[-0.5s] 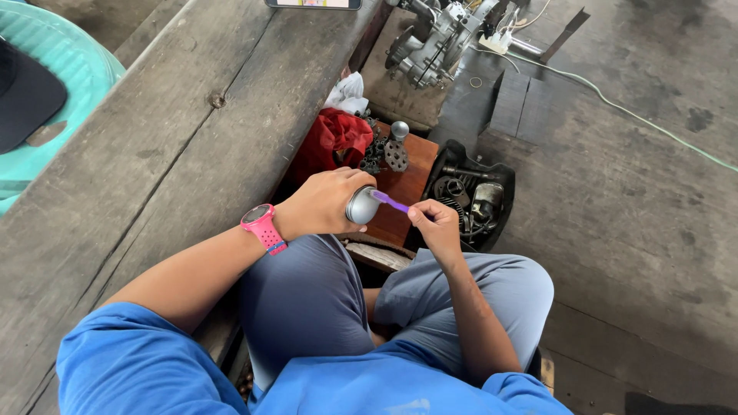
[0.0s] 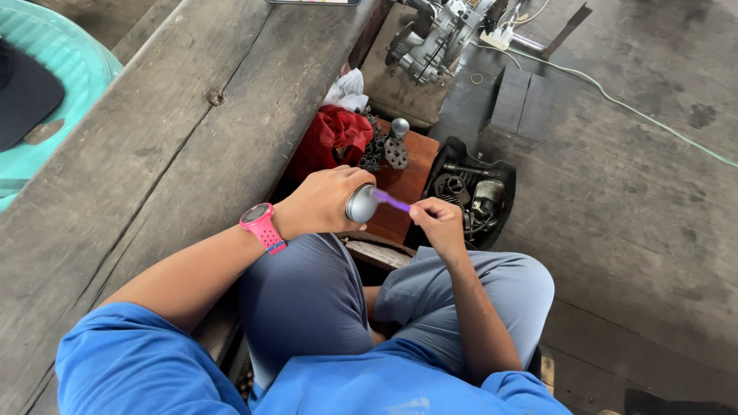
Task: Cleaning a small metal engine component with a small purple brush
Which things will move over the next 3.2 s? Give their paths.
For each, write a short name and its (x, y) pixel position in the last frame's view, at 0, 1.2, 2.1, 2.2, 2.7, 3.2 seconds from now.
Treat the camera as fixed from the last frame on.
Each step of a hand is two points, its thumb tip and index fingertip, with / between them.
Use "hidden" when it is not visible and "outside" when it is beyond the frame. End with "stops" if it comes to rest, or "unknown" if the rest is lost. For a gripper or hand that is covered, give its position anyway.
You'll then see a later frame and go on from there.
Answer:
small purple brush: (397, 203) (392, 221) (401, 206) (397, 207) (397, 208) (402, 201)
right hand: (409, 209)/(409, 212) (407, 219)/(412, 218) (420, 208)/(422, 209) (412, 210)/(415, 211) (415, 211)/(418, 211) (425, 206)/(425, 208)

